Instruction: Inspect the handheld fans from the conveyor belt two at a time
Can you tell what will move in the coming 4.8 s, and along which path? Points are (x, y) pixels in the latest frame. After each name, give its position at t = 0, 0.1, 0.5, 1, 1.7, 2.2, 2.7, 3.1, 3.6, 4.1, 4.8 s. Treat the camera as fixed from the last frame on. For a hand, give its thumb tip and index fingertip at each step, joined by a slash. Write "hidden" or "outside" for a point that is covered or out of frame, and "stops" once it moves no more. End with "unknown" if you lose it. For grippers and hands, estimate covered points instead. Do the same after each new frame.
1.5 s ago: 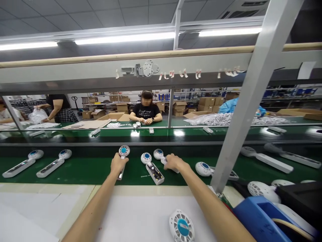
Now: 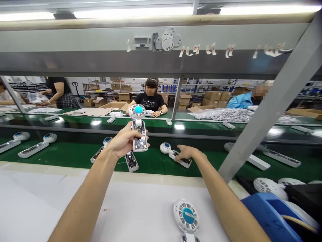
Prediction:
white handheld fan with blue center: (139, 128) (139, 126) (135, 122) hidden hidden hidden hidden hidden hidden (95, 127) (124, 147)
white handheld fan with blue center: (176, 155) (174, 155) (166, 130) (169, 116) (166, 118) (168, 118) (170, 117) (171, 116) (197, 118) (242, 123) (150, 157)
white handheld fan with blue center: (250, 158) (250, 158) (250, 158) (250, 158) (250, 158) (250, 158) (250, 158) (250, 158) (250, 158) (250, 158) (166, 151)
left hand: (144, 135)/(142, 124) (145, 137)/(143, 124) (144, 138)/(144, 119) (145, 137)/(143, 110) (148, 138)/(143, 114) (146, 140)/(142, 116) (148, 137)/(144, 115) (150, 139)/(146, 113) (139, 127)/(133, 122) (122, 119)/(117, 122) (128, 143)/(124, 144)
right hand: (176, 160)/(176, 148) (177, 164)/(177, 156) (165, 134)/(165, 133) (167, 129)/(169, 115) (164, 134)/(167, 112) (164, 134)/(167, 112) (166, 132)/(167, 112) (168, 131)/(170, 112) unknown

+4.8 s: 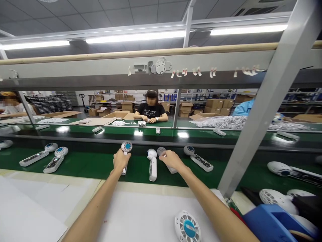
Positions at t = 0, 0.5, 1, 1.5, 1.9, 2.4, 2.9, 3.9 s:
white handheld fan with blue center: (125, 156) (6, 157) stops
white handheld fan with blue center: (167, 160) (162, 154) (136, 144) (140, 136) (138, 131) (134, 128) stops
white handheld fan with blue center: (198, 159) (198, 159) (182, 157) (168, 146) (166, 127) (159, 129) (157, 130) (161, 130)
left hand: (129, 152)/(125, 152) (137, 147)/(136, 146) (140, 139)/(140, 141) (139, 134)/(142, 132) (146, 142)/(143, 127) (143, 142)/(139, 123) stops
right hand: (161, 158)/(161, 159) (163, 152)/(160, 155) (175, 149)/(175, 148) (169, 155)/(171, 151) (168, 137)/(168, 130) (162, 141)/(165, 124) (160, 143)/(162, 122) (163, 143)/(162, 123)

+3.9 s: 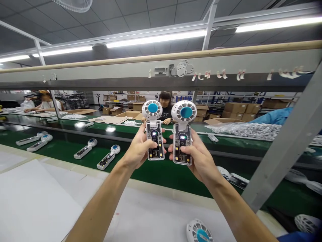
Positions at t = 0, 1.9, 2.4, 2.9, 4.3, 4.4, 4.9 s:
white handheld fan with blue center: (154, 130) (129, 153) (126, 158) (103, 155) stops
white handheld fan with blue center: (183, 132) hidden hidden (121, 156) stops
white handheld fan with blue center: (234, 178) (234, 178) (234, 178) (167, 155) (151, 129) (152, 128) (157, 128)
white handheld fan with blue center: hidden hidden hidden hidden (193, 149) (187, 148) (182, 136)
left hand: (160, 144)/(156, 124) (150, 154)/(145, 146) (139, 160)/(134, 149) (171, 158)/(166, 158) (151, 136)/(149, 124) (152, 137)/(149, 124) (159, 141)/(152, 121)

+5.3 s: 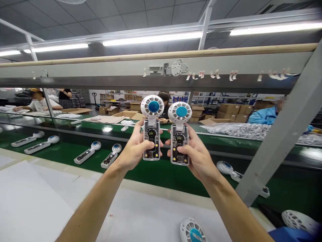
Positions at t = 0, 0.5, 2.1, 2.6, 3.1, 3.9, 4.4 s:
white handheld fan with blue center: (152, 128) (152, 128) (151, 130) (136, 132) (93, 129) (134, 150) (135, 157)
white handheld fan with blue center: (180, 133) (179, 134) (187, 138) (204, 140) (217, 141) (193, 169) (193, 169)
white handheld fan with blue center: (241, 179) (241, 179) (241, 179) (241, 179) (241, 179) (164, 163) (168, 144)
left hand: (158, 143)/(150, 120) (158, 143)/(151, 120) (158, 137)/(153, 126) (141, 132)/(132, 127) (119, 121)/(113, 125) (144, 147)/(139, 141) (139, 148)/(137, 147)
right hand: (177, 146)/(178, 122) (175, 147)/(177, 122) (182, 138)/(179, 126) unknown

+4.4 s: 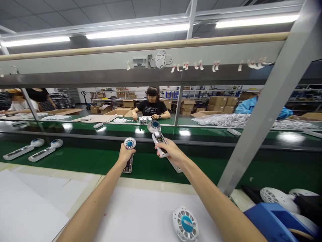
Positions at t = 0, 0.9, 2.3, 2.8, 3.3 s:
white handheld fan with blue center: (129, 155) hidden (84, 159) stops
white handheld fan with blue center: (158, 138) (162, 128) (138, 144) (97, 133) (102, 138)
left hand: (132, 145)/(130, 144) (137, 133)/(138, 128) (148, 131)/(147, 130) (115, 122)/(113, 126) (125, 133)/(123, 137)
right hand: (156, 145)/(156, 143) (160, 142)/(161, 128) (143, 158)/(142, 132) (168, 134)/(164, 127) (180, 130)/(176, 130)

